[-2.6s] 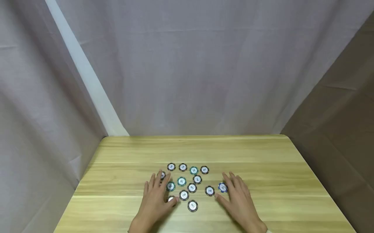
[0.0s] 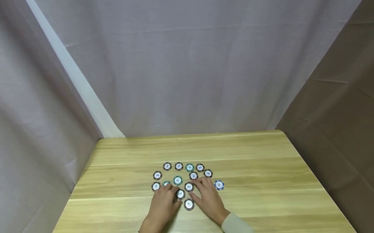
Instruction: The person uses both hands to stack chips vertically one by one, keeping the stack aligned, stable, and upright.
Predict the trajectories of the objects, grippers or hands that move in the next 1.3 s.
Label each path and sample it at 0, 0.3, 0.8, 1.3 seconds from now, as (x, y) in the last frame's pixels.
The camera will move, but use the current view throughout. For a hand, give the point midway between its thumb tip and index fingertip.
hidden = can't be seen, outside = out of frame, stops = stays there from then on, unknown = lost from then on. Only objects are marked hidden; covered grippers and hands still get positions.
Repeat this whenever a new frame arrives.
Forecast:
black poker chip: (181, 194) (181, 194) (181, 194) (188, 185)
left hand: (186, 195) (187, 194) (186, 195) (193, 185)

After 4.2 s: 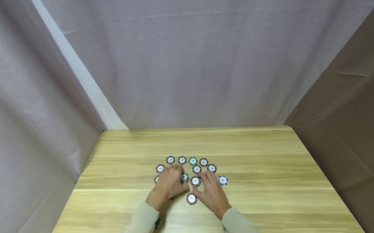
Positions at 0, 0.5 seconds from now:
green poker chip: (184, 177) (193, 179)
left hand: (190, 178) (199, 178)

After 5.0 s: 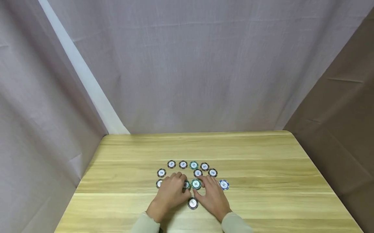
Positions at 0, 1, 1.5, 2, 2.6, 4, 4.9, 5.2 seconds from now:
green poker chip: (186, 185) (194, 184) stops
dark poker chip: hidden hidden hidden (171, 199) hidden (171, 202) (174, 196) (182, 190)
left hand: (192, 185) (200, 184) (202, 182) (202, 182) (194, 183) (180, 201) (184, 196) (191, 191)

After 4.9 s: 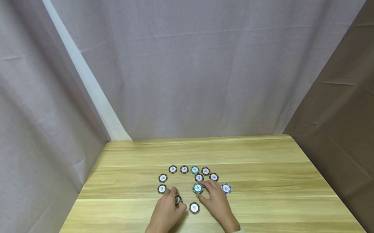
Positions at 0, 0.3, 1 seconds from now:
dark poker chip: (177, 200) (185, 194) (197, 186)
left hand: (186, 200) (193, 195) (204, 185)

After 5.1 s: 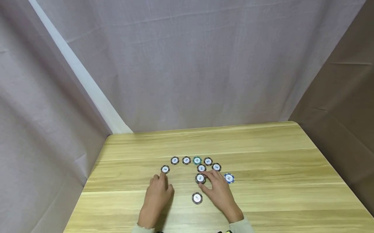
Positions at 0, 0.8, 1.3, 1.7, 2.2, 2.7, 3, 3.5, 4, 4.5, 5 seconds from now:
black poker chip: hidden (158, 199) (161, 199) (167, 194) (183, 186) (195, 180) (198, 179) (200, 179) stops
left hand: (175, 181) (166, 198) (167, 200) (175, 196) (189, 187) (202, 180) (205, 179) (208, 178) (208, 179) (201, 181) (200, 198)

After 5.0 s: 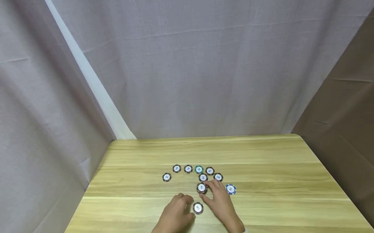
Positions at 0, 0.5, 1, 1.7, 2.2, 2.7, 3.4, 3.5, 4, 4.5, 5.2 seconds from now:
brown poker chip: (198, 208) (198, 208) (200, 210) (198, 197) (201, 189) stops
left hand: (200, 208) (204, 207) (205, 210) (204, 197) (206, 188) (207, 188) (198, 175) (193, 171) (184, 168) (185, 169) (181, 174)

